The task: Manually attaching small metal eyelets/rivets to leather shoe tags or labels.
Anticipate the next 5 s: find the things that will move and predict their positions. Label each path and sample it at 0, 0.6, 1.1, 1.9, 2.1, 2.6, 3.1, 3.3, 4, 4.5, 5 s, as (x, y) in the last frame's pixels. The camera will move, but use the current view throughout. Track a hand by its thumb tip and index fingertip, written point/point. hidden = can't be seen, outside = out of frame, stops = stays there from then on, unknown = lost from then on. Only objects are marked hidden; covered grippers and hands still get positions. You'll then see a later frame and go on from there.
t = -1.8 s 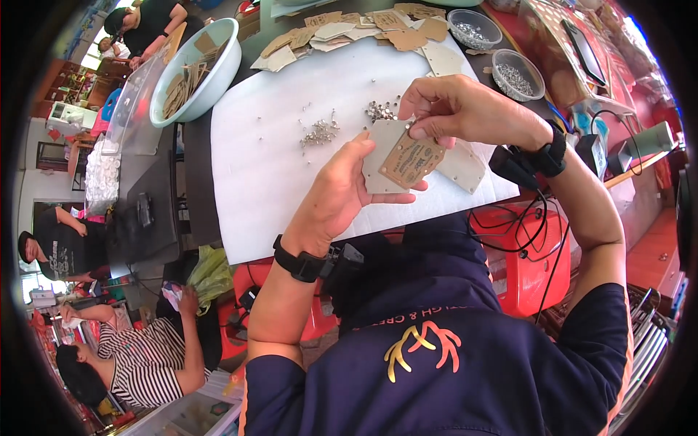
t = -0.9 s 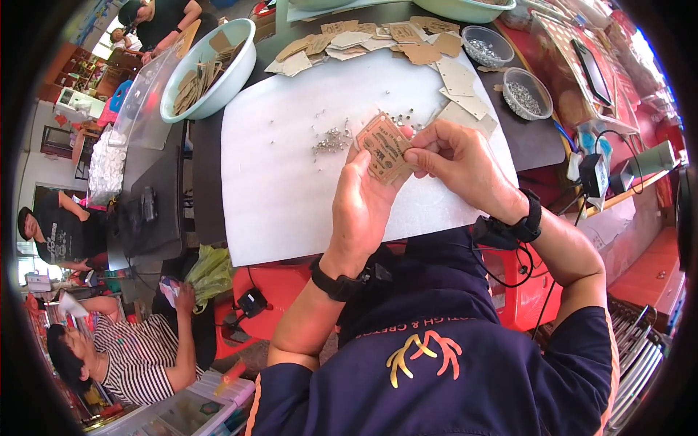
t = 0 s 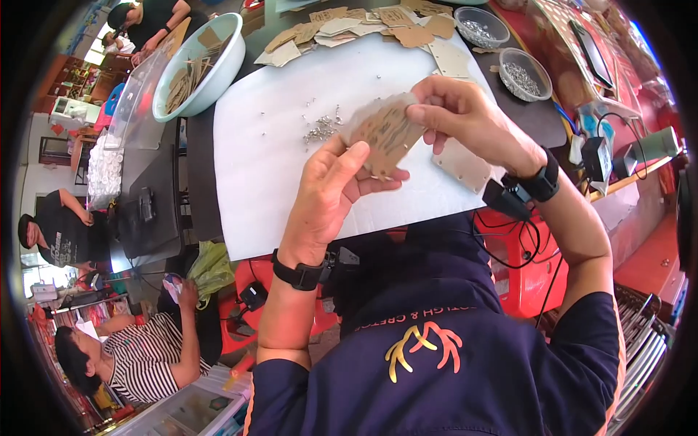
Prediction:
brown printed leather tag: (388, 135) (384, 130) (396, 138) (398, 136) (397, 137) (391, 139) (348, 190) (303, 207) (279, 213) (288, 202) (352, 189)
grey backing tag with holes: (361, 122) (344, 127) (353, 136) (357, 128) (356, 128) (348, 131) (311, 185) (268, 206) (250, 215) (256, 202) (318, 174)
small silver rivet: (263, 134) (263, 134) (263, 134) (263, 134) (263, 134) (263, 134) (263, 134) (263, 134) (267, 145) (271, 155) hidden
left hand: (366, 147)/(388, 137) (351, 146)/(360, 140) (358, 137)/(367, 128) (356, 137)/(381, 128) (355, 137)/(380, 127) (354, 141)/(371, 122) (317, 187)/(330, 173) (273, 205)/(286, 196) (255, 213)/(264, 207) (262, 201)/(273, 193) (327, 178)/(327, 171)
right hand: (411, 119)/(408, 116) (419, 126)/(406, 130) (409, 149)/(401, 114) (407, 152)/(402, 105) (404, 154)/(398, 107) (397, 154)/(391, 112) (360, 177)/(362, 170) (308, 169)/(318, 167) (274, 126)/(278, 123) (273, 151)/(281, 151) (340, 157)/(344, 164)

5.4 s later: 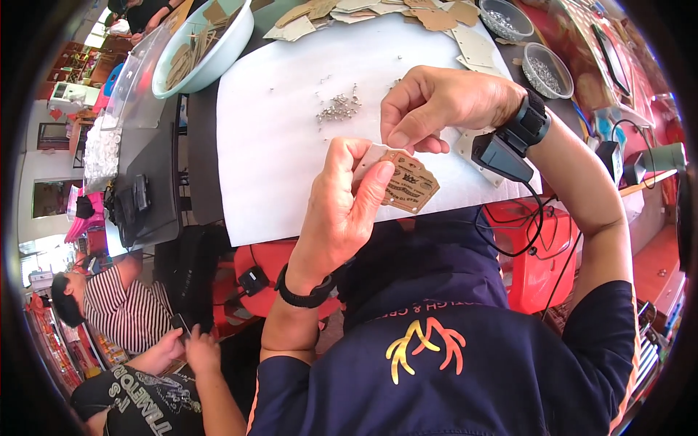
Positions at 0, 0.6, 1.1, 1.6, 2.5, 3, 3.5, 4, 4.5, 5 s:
brown printed leather tag: (407, 181) (412, 178) (408, 171) (401, 158) (410, 155) (401, 142) (399, 140) (408, 144) (407, 146) (408, 134)
grey backing tag with holes: (372, 157) (380, 157) (374, 150) (369, 137) (376, 129) (379, 125) (382, 128) (377, 123) (380, 124) (406, 125)
left hand: (385, 166)/(375, 157) (396, 163)/(383, 155) (389, 155)/(376, 147) (374, 143)/(378, 140) (371, 132)/(379, 135) (376, 133)/(377, 118) (385, 137)/(381, 123) (368, 128)/(374, 121) (371, 130)/(377, 123) (387, 145)/(380, 133)
right hand: (396, 144)/(397, 152) (405, 143)/(406, 149) (413, 147)/(402, 136) (402, 136)/(390, 127) (401, 132)/(391, 127) (400, 126)/(391, 117) (402, 127)/(401, 120) (398, 127)/(393, 124) (404, 130)/(397, 125) (410, 133)/(410, 107)

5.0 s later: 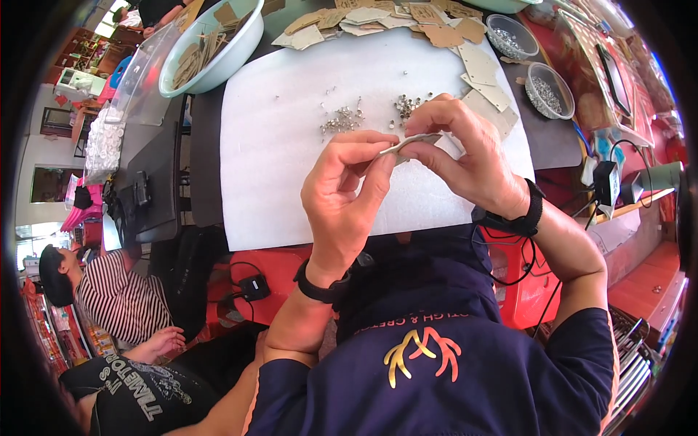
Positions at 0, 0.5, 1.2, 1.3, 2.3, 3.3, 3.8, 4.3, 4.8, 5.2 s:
brown printed leather tag: (410, 152) (406, 160) (433, 180) (434, 180) (433, 212) stops
grey backing tag with holes: (408, 143) (395, 152) (381, 145) (382, 145) (417, 153) (425, 179) (423, 176) (417, 168) (426, 180) (422, 191)
left hand: (388, 162)/(383, 150) (386, 159)/(376, 144) (350, 128)/(344, 120) (354, 128)/(347, 120) (389, 127)/(382, 122) (404, 149)/(395, 146) (399, 148)/(394, 145) (391, 146)/(387, 140) (411, 160)/(404, 151) (413, 166)/(403, 159)
right hand: (411, 151)/(413, 125) (416, 156)/(410, 138) (426, 146)/(431, 138) (428, 136)/(432, 131) (407, 114)/(391, 126) (420, 145)/(406, 158) (425, 144)/(411, 136) (428, 123)/(417, 122) (431, 153)/(400, 124) (434, 162)/(395, 130)

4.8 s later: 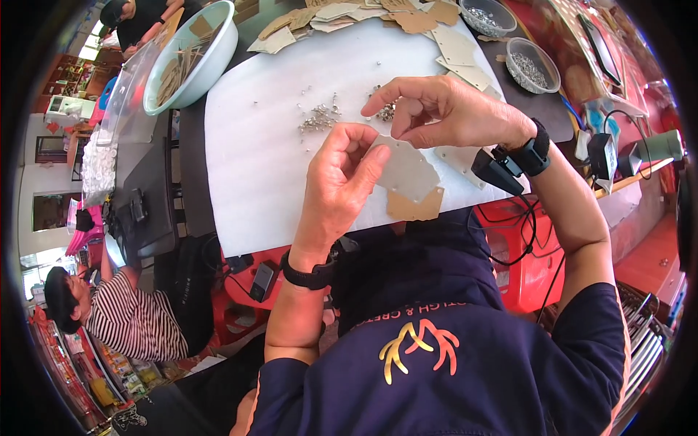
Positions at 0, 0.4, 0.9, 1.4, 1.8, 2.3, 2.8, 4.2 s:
left hand: (386, 150)/(379, 142) (389, 156)/(379, 150) (389, 160)/(378, 150) (388, 160)/(378, 150) (385, 157)/(372, 147) (380, 150)/(367, 141) (386, 154)/(376, 143) (385, 152)/(378, 126)
right hand: (408, 141)/(373, 115) (411, 150)/(368, 122) (413, 149)/(370, 125) (411, 150)/(372, 124) (411, 144)/(370, 123) (407, 139)/(382, 127) (408, 136)/(396, 134) (397, 117)/(383, 114)

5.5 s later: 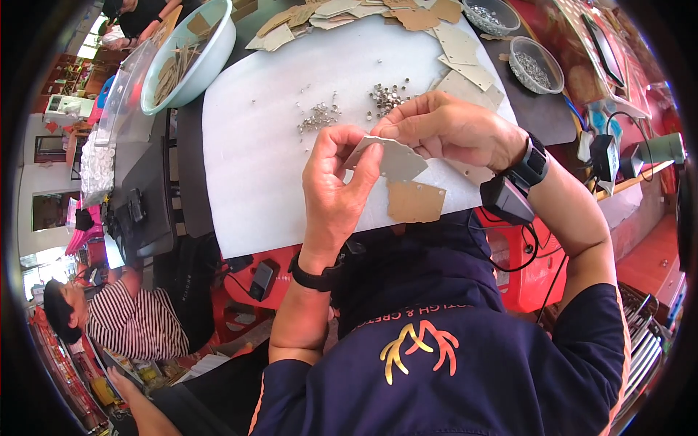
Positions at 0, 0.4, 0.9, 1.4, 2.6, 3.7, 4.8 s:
brown printed leather tag: (416, 202) (416, 202) (416, 202) (416, 202) (416, 202) (409, 197) (406, 190)
grey backing tag with holes: (393, 159) (394, 159) (405, 164) (404, 168) (399, 167) (338, 191) (331, 171)
left hand: (377, 150)/(366, 139) (382, 161)/(370, 149) (381, 149)/(372, 140) (381, 150)/(372, 140) (380, 148)/(371, 138) (311, 181)/(310, 169) (306, 160)/(306, 150)
right hand: (394, 134)/(377, 139) (395, 145)/(377, 143) (400, 139)/(373, 124) (401, 144)/(371, 128) (406, 143)/(367, 120) (423, 194)/(418, 172) (427, 204)/(418, 179)

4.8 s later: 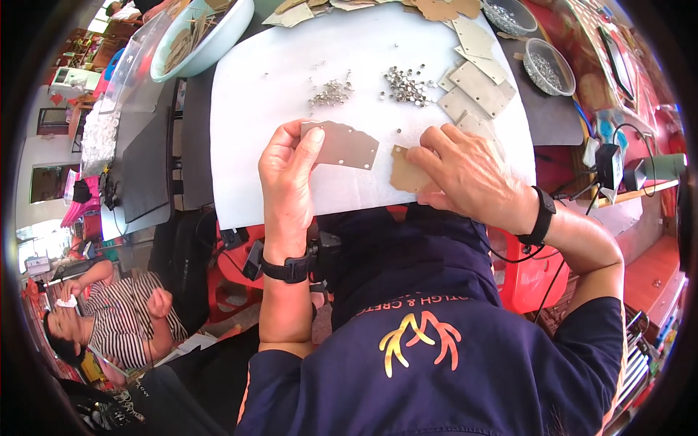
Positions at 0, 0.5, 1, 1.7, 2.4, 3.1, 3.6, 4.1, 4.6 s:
brown printed leather tag: (416, 171) (408, 141) (397, 132) (392, 134) (395, 135) (396, 134) (398, 141) (399, 143) (407, 143)
grey backing tag with holes: (341, 145) (351, 140) (364, 132) (360, 118) (364, 117) (363, 123) (370, 131) (373, 134) (377, 131)
left hand: (317, 131)/(318, 122) (334, 124)/(334, 116) (352, 115)/(362, 108) (358, 118)/(377, 113) (364, 119)/(375, 114) (371, 127)/(372, 118) (384, 134)/(379, 119) (385, 137)/(383, 124) (386, 134)/(388, 121)
right hand: (434, 189)/(428, 162) (438, 135)/(432, 126) (419, 123)/(412, 111) (416, 121)/(412, 109) (417, 121)/(414, 110) (417, 125)/(411, 114) (405, 129)/(407, 125) stops

